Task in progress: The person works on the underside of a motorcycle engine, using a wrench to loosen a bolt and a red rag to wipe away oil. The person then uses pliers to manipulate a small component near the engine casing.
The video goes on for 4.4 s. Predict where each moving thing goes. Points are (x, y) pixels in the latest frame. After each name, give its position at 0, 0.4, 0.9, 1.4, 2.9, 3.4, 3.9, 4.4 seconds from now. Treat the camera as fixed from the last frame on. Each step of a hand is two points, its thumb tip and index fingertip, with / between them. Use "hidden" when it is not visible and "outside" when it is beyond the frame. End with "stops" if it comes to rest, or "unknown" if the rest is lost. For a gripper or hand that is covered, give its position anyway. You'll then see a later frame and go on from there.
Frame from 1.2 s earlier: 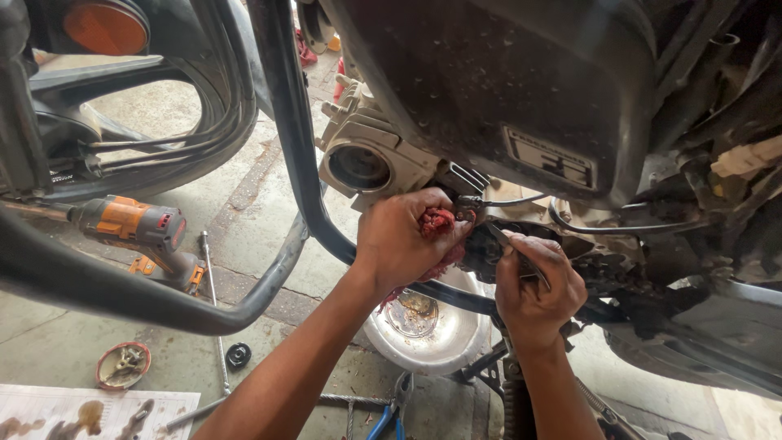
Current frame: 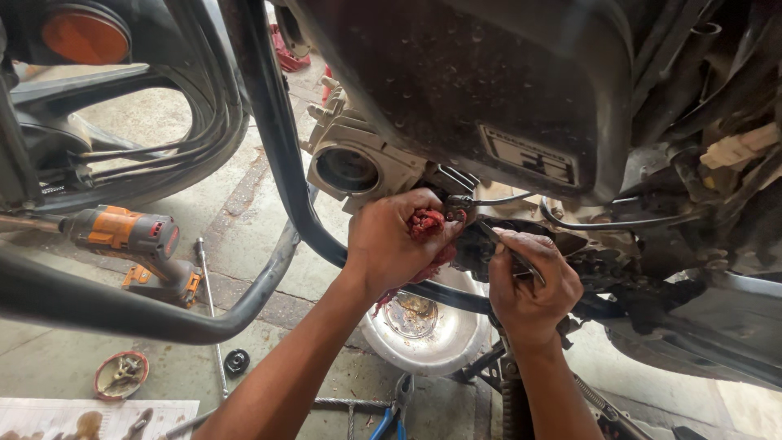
thin metal scraping tool: (507, 248) (480, 260) (502, 254) (512, 247) (506, 243) (505, 244) (501, 243) (494, 250)
right hand: (502, 243)/(507, 236) (481, 245)/(485, 238) (480, 243)/(481, 238) (502, 242)/(509, 236) (505, 243)/(515, 234) (501, 241)/(507, 236) (500, 240)/(506, 230) (491, 243)/(493, 233)

